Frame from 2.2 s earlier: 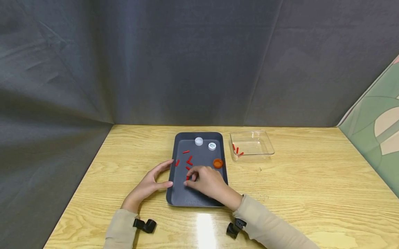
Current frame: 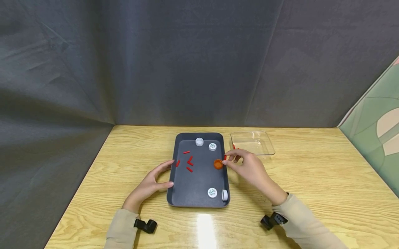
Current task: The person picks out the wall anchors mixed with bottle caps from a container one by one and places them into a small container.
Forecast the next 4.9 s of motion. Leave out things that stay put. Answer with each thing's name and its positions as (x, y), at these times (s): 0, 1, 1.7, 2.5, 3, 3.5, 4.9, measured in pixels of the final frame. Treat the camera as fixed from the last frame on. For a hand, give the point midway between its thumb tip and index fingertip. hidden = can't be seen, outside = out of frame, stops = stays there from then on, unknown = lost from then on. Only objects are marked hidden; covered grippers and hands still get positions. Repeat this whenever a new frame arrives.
red wall anchor: (226, 158) (240, 146) (244, 145) (244, 142) (244, 143) (243, 150) hidden
right hand: (229, 159) (245, 148) (249, 146) (248, 144) (248, 145) (248, 145) (228, 143)

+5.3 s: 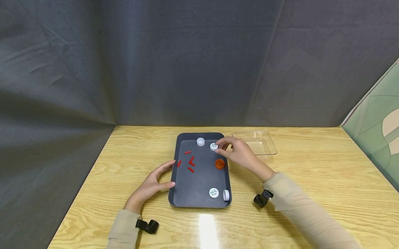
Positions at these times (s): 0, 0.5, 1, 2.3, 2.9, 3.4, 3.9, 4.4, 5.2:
red wall anchor: (191, 169) (191, 169) (191, 169) (191, 169) (191, 169) (192, 167) (195, 166) (200, 162) (216, 157)
right hand: (220, 148) (211, 155) (203, 163) (195, 170) (194, 171) (195, 169) (199, 168) (204, 163) (220, 159)

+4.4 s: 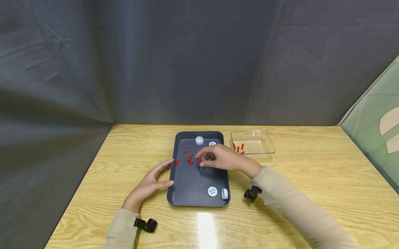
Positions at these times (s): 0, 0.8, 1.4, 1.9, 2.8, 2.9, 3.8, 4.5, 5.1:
red wall anchor: (199, 160) (215, 155) (228, 149) (237, 146) (248, 143) (250, 143) (250, 144) (251, 154) (251, 154)
right hand: (203, 162) (219, 158) (232, 151) (242, 148) (252, 144) (253, 144) (253, 145) (252, 144) (242, 144)

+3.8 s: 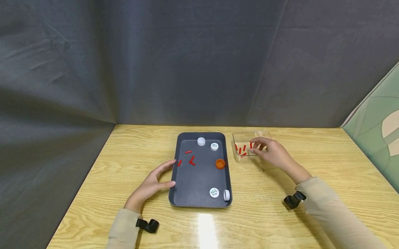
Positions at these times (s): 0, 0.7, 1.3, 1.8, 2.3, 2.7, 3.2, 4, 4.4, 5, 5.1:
red wall anchor: (251, 145) (253, 155) stops
right hand: (255, 146) (254, 145) (243, 145) (231, 146) (215, 152) (207, 155) (201, 157) (197, 158) stops

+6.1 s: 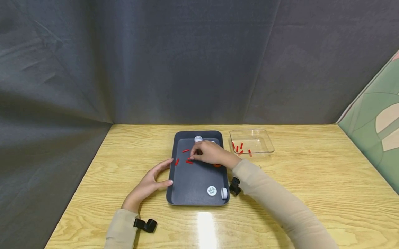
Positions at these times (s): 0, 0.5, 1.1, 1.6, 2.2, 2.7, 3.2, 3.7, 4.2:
red wall anchor: (189, 159) (192, 158) (202, 159) (210, 157) (223, 153) (230, 149) (238, 147) (244, 145) (246, 145)
right hand: (195, 159) (199, 158) (207, 160) (216, 158) (229, 153) (236, 150) (245, 148) (251, 146) (253, 147)

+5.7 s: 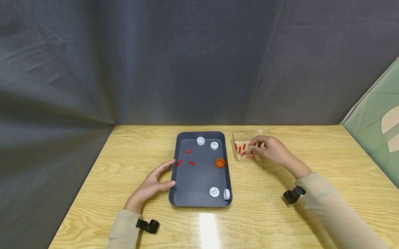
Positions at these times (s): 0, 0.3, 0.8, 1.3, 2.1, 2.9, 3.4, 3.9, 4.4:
right hand: (254, 147) (252, 147) (245, 147) (237, 148) (220, 155) (207, 161) (201, 162) (199, 164) (197, 164)

